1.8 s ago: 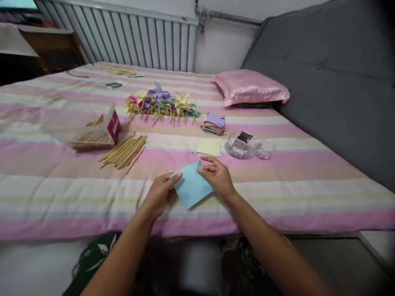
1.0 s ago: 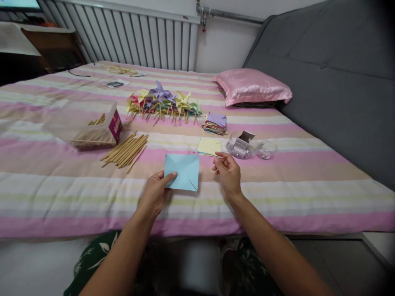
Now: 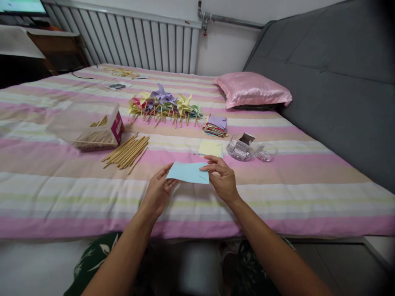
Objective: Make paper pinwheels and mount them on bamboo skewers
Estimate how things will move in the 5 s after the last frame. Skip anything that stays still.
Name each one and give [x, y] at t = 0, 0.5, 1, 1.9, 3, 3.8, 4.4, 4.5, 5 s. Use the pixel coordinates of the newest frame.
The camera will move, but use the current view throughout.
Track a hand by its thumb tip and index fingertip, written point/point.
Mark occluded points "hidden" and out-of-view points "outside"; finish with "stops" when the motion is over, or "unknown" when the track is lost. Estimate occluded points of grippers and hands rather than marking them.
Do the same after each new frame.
light blue pinwheel paper: [188, 173] [189, 175] [183, 177] [186, 184] [189, 188] [185, 184] [187, 186] [188, 187] [193, 192]
left hand: [177, 172]/[178, 164] [178, 171]/[184, 171] [181, 175]/[183, 173] [185, 181]/[187, 180] [191, 187]/[191, 185] [188, 182]/[186, 182] [192, 185]/[189, 181] [191, 184]/[190, 180] [193, 188]/[193, 188]
right hand: [205, 170]/[201, 169] [207, 172]/[199, 172] [199, 180]/[194, 179] [193, 192]/[192, 193] [191, 188]/[195, 192] [193, 182]/[195, 182] [193, 183]/[196, 170] [194, 183]/[197, 165] [195, 186]/[196, 162]

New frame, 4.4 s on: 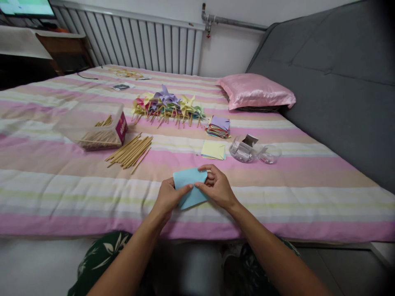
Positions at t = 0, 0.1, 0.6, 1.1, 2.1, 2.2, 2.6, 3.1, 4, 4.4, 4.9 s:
light blue pinwheel paper: [191, 187] [192, 187] [197, 193] [194, 191] [179, 179] [180, 180] [184, 185] [186, 182] stops
left hand: [195, 185]/[192, 182] [195, 185]/[193, 181] [197, 188]/[196, 188] [197, 189]/[195, 191] [178, 176]/[177, 176] [179, 177]/[177, 177] [186, 183]/[183, 185] [189, 181]/[187, 183] [194, 183]/[192, 184] [193, 183]/[192, 185] [191, 181]/[191, 182]
right hand: [196, 184]/[199, 171] [198, 183]/[201, 165] [199, 187]/[199, 163] [197, 186]/[199, 164] [200, 192]/[192, 185] [197, 195]/[188, 185] [192, 195]/[191, 195] [193, 184]/[195, 188] [195, 182]/[199, 188] [195, 183]/[200, 189] [195, 182]/[207, 164]

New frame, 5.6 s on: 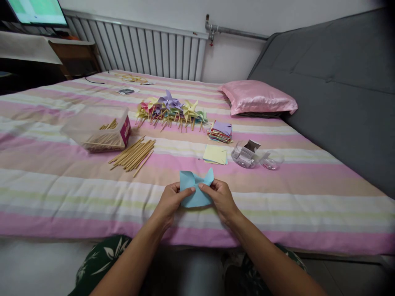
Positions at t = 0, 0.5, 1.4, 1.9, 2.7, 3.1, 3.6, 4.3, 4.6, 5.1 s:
light blue pinwheel paper: [196, 187] [195, 194] [194, 196] [178, 183] [186, 185] [189, 185] [191, 185] [193, 185] [191, 185] [196, 187]
left hand: [196, 188]/[198, 186] [198, 190]/[196, 191] [195, 192]/[194, 191] [176, 179]/[175, 177] [187, 183]/[187, 181] [189, 184]/[190, 182] [192, 185]/[192, 184] [194, 186]/[193, 185] [191, 184]/[191, 181] [196, 186]/[195, 184]
right hand: [199, 185]/[200, 188] [197, 188]/[198, 191] [201, 184]/[201, 187] [197, 196]/[192, 186] [192, 193]/[192, 196] [195, 189]/[196, 192] [197, 186]/[199, 192] [197, 186]/[199, 192] [196, 188]/[206, 185] [197, 187]/[199, 190]

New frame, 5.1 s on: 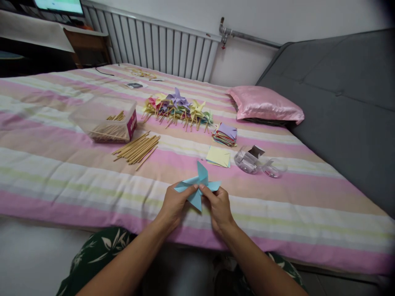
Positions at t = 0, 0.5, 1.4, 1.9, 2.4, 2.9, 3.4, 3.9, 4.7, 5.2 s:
light blue pinwheel paper: [199, 186] [203, 190] [186, 181] [188, 182] [191, 179] [194, 178] [184, 175] [172, 170] [169, 170] [179, 172]
small metal pin: [202, 160] [202, 160] [202, 160] [202, 160] [202, 160] [202, 160] [202, 160] [201, 157] [198, 190] [201, 192]
left hand: [199, 185]/[198, 183] [200, 187]/[199, 195] [188, 180]/[183, 184] [189, 181]/[181, 188] [192, 181]/[189, 186] [195, 183]/[194, 186] [185, 178]/[183, 182] [173, 172]/[170, 177] [169, 172]/[169, 176] [179, 174]/[178, 178]
right hand: [201, 186]/[202, 189] [205, 188]/[211, 193] [210, 186]/[211, 177] [191, 197]/[189, 194] [198, 188]/[198, 192] [199, 186]/[198, 190] [197, 187]/[198, 184] [205, 164]/[202, 158] [207, 190]/[200, 190] [207, 192]/[204, 193]

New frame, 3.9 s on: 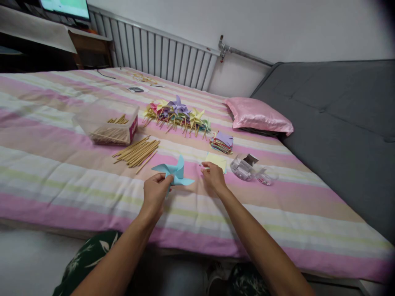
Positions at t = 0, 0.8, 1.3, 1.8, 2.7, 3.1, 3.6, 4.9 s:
light blue pinwheel paper: [174, 174] [172, 174] [180, 177] [186, 180] [201, 188] [201, 188] [201, 188] [203, 194]
small metal pin: [201, 164] [196, 195] [200, 197] [211, 193] [199, 196] [200, 196] [200, 196] hidden
left hand: [175, 176]/[172, 181] [172, 177]/[171, 180] [181, 178]/[179, 183] [186, 181]/[186, 186] [198, 192]/[198, 196] [201, 192]/[199, 198] [203, 193]/[199, 197] [200, 196]/[200, 202]
right hand: [204, 170]/[201, 164] [206, 195]/[198, 195] [206, 197]/[202, 199] [215, 190]/[212, 190] [201, 197]/[200, 196] [202, 196]/[200, 196] [204, 196]/[202, 195] [204, 197]/[201, 193]

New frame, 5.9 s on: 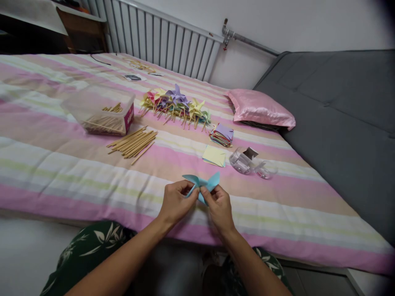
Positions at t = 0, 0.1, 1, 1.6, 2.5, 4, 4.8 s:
light blue pinwheel paper: [201, 186] [202, 186] [203, 187] [206, 187] [208, 188] [229, 188] [225, 188]
left hand: [199, 189]/[199, 194] [200, 189]/[198, 194] [202, 189]/[199, 193] [141, 158]/[142, 156] [134, 152]/[133, 154] [193, 182]/[192, 185] [192, 182]/[192, 183]
right hand: [202, 188]/[200, 185] [202, 187]/[200, 186] [201, 187]/[200, 187] [206, 187]/[204, 185] [208, 188]/[205, 186] [233, 184]/[233, 183] [229, 186]/[230, 182]

